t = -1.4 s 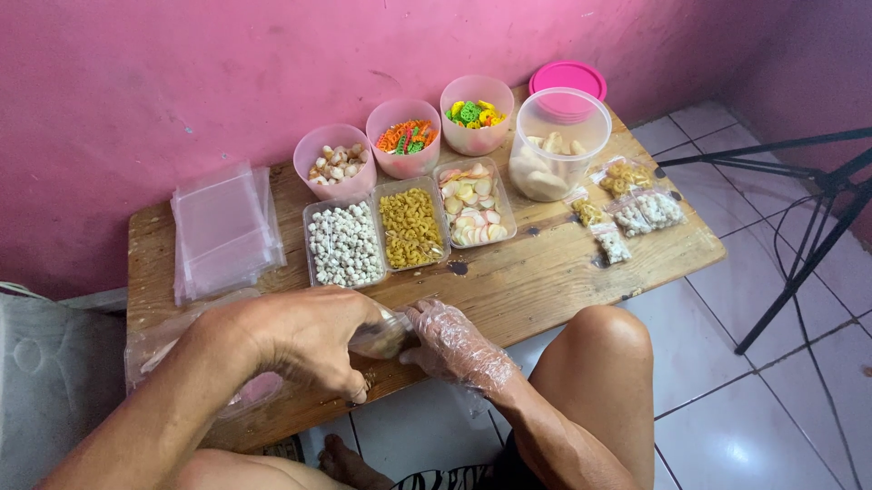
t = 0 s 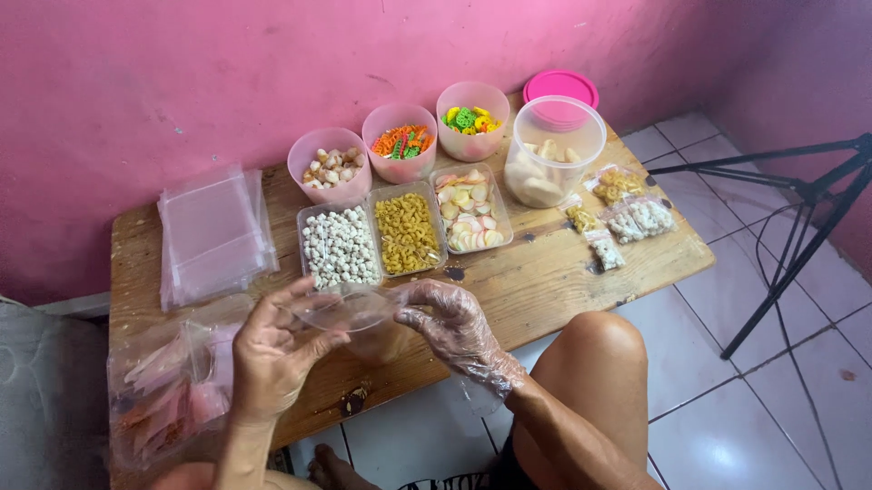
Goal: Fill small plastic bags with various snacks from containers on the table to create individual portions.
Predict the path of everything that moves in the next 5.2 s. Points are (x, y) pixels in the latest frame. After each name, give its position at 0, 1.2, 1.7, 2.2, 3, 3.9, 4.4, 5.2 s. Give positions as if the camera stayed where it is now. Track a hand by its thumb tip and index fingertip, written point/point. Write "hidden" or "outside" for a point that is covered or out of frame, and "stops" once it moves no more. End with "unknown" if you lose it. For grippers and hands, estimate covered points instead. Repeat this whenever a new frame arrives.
clear zip bag of mixed snacks: (360, 321) (372, 332) (371, 334) (372, 334) outside outside hidden hidden
left hand: (340, 335)/(316, 284) (346, 334)/(333, 316) (349, 341)/(328, 314) (349, 337)/(333, 321) outside outside outside (261, 223)/(145, 225)
right hand: (397, 315)/(398, 312) (406, 309)/(409, 315) (405, 314)/(408, 317) (403, 315)/(407, 321) (446, 303)/(440, 295) (417, 327)/(418, 321) (411, 339)/(408, 330) (408, 369)/(408, 347)

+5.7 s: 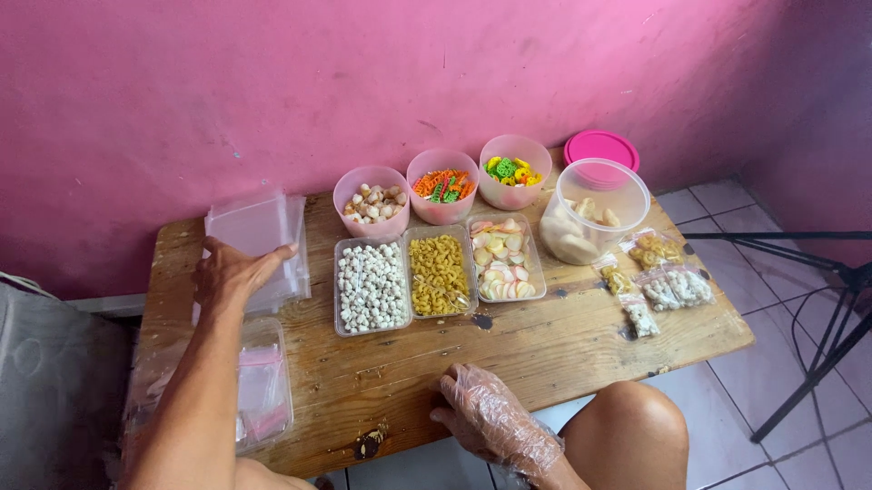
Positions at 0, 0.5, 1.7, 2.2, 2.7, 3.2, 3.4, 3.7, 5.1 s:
clear zip bag: (249, 238) (242, 241) (471, 349) (462, 300) (379, 329) (347, 312) (357, 321) (356, 324) (348, 315)
left hand: (297, 248)/(203, 243) (282, 252)/(202, 244) (446, 421)/(438, 306) (418, 344)/(335, 287) (368, 374)/(410, 298) (359, 368)/(390, 297) (349, 371)/(390, 300) (352, 368)/(388, 309) (410, 399)/(430, 332)
right hand: (433, 414)/(448, 400) (433, 415)/(450, 399) (594, 321)/(555, 314) (523, 376)/(525, 372) (465, 406)/(460, 390) (456, 421)/(457, 401) (454, 424)/(451, 402) (445, 421)/(436, 399) (415, 474)/(416, 402)

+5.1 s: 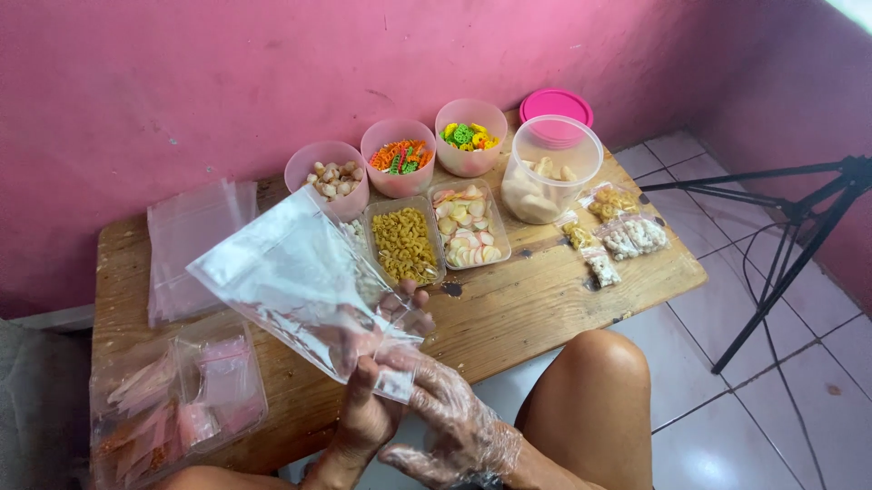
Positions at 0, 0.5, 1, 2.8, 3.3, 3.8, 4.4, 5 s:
clear zip bag: (302, 290) (405, 305) (369, 308) (410, 366) (426, 358) (362, 347) (322, 354) (292, 331)
left hand: (374, 365)/(392, 299) (418, 394)/(428, 303) (410, 360)/(424, 312) (431, 356)/(397, 317) (447, 369)/(410, 319) (348, 309)/(352, 303) (301, 311)/(303, 303) (269, 301)/(268, 295)
right hand: (388, 438)/(382, 368) (419, 462)/(382, 376) (433, 400)/(411, 359) (444, 356)/(434, 326) unknown

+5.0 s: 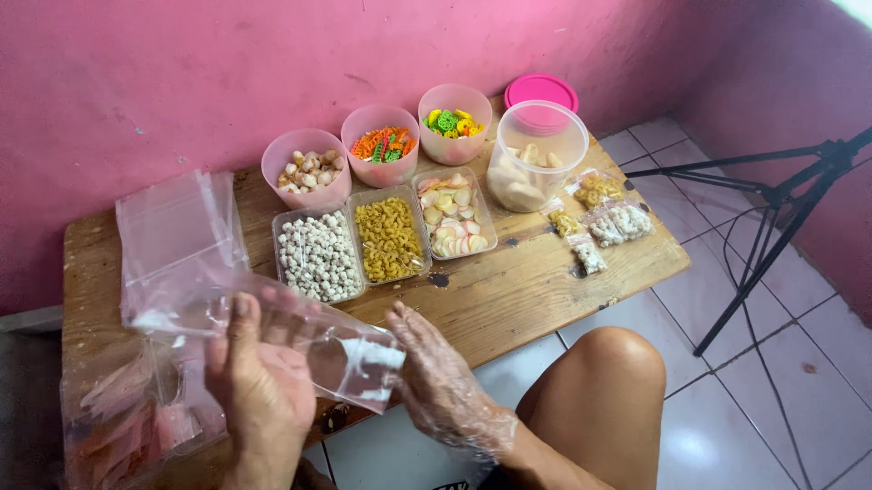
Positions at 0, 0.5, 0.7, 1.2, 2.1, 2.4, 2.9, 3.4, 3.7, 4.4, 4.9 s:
clear zip bag: (270, 331) (216, 332) (220, 327) (231, 338) (185, 371) (144, 381) (108, 400) (131, 390) (134, 393) (269, 352) (312, 338)
left hand: (243, 301)/(243, 295) (172, 297)/(195, 301) (177, 290)/(204, 290) (162, 295)/(189, 295) (102, 333)/(151, 320) (62, 349)/(112, 336) (20, 378)/(75, 357) (55, 354)/(109, 340) (62, 356)/(117, 339) (219, 314)/(242, 317) (271, 299)/(291, 306)
right hand: (389, 384)/(386, 325) (266, 434)/(259, 388) (304, 411)/(300, 340) (522, 305)/(587, 292) (410, 353)/(443, 277) (327, 388)/(367, 306) (257, 433)/(234, 362) (277, 386)/(310, 328) (244, 461)/(250, 361) (550, 346)/(554, 310) (376, 390)/(395, 357)

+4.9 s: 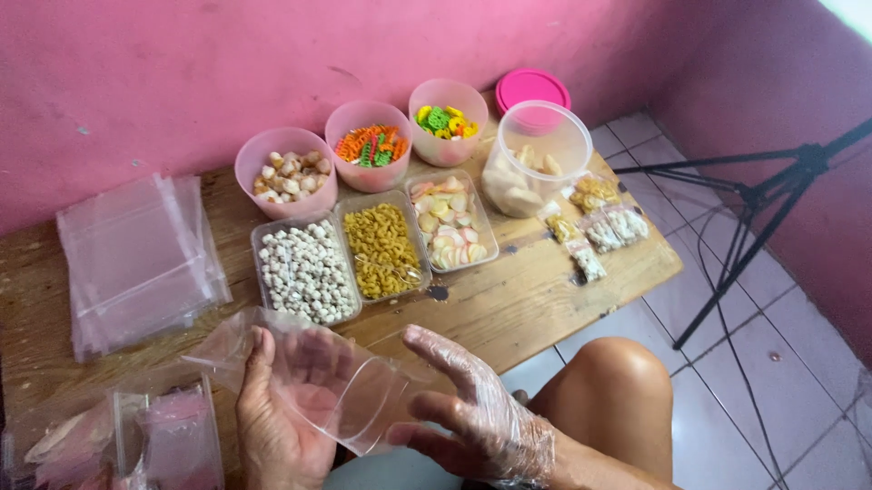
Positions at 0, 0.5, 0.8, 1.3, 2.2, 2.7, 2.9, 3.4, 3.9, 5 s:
clear zip bag: (311, 374) (348, 306) (360, 358) (404, 352) (389, 340) (370, 346) (363, 352) (343, 352) (288, 348) (329, 373)
pink tub of yellow and green wheel crackers: (447, 122) (447, 122) (447, 122) (447, 122) (447, 122) (447, 122) (447, 122) (445, 120) (445, 175) (415, 365)
left hand: (262, 333)/(285, 338) (326, 377)/(148, 336) (408, 391)/(303, 321) (422, 398)/(353, 319) (409, 380)/(347, 307) (408, 368)/(313, 307) (411, 369)/(300, 308) (407, 380)/(305, 308) (362, 364)/(221, 317) (354, 416)/(274, 329)
right hand: (395, 438)/(416, 403) (407, 353)/(417, 356) (400, 384)/(388, 367) (514, 156)/(519, 154) (539, 101)/(545, 170) (422, 214)/(380, 275) (426, 154)/(421, 147) (454, 149)/(450, 151) (474, 210)/(469, 222) (424, 355)/(421, 329)

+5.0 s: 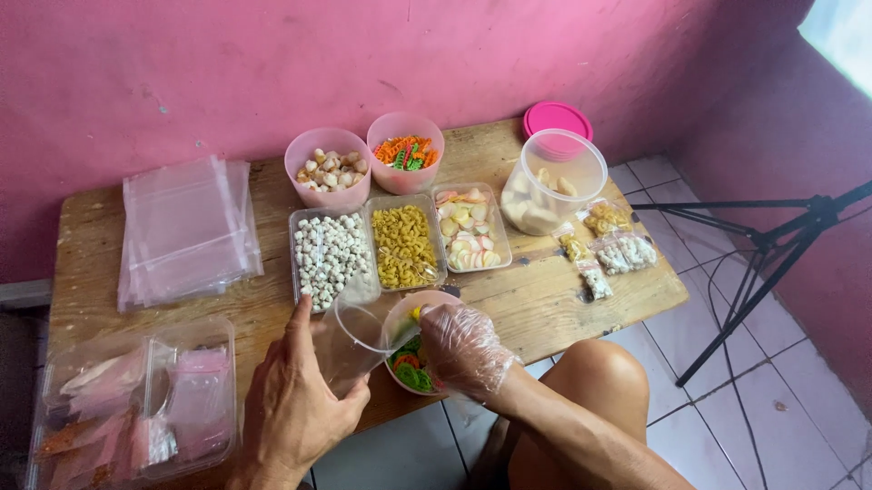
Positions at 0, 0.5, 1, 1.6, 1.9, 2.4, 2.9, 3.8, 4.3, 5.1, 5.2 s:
clear zip bag: (349, 343) (356, 360) (359, 361) (354, 363) (356, 363) (355, 364) (350, 362) (318, 352) (339, 357) (323, 348) (326, 352)
pink tub of yellow and green wheel crackers: (422, 343) (422, 343) (422, 343) (422, 343) (422, 343) (422, 343) (422, 343) (495, 102) (475, 140) stops
pink tub of orange and green stick crackers: (405, 152) (405, 152) (405, 152) (405, 152) (405, 152) (405, 152) (405, 152) (405, 152) (405, 152) (441, 332) (443, 362)
left hand: (365, 387)/(306, 296) (363, 413)/(329, 324) (367, 411)/(331, 323) (361, 410)/(325, 324) (363, 410)/(327, 324) (363, 411)/(327, 323) (368, 401)/(318, 311) (378, 361)/(264, 315) (395, 368)/(290, 316) (369, 367)/(266, 302) (374, 369)/(284, 306)
right hand: (434, 348)/(433, 323) (431, 341)/(439, 318) (415, 300)/(418, 303) (418, 315)/(419, 318) (409, 316)/(411, 314) (453, 341)/(452, 331) (438, 345)/(438, 340) (491, 142)/(491, 143) (431, 171)/(440, 165) (470, 374)/(462, 374) (477, 410)/(457, 397)

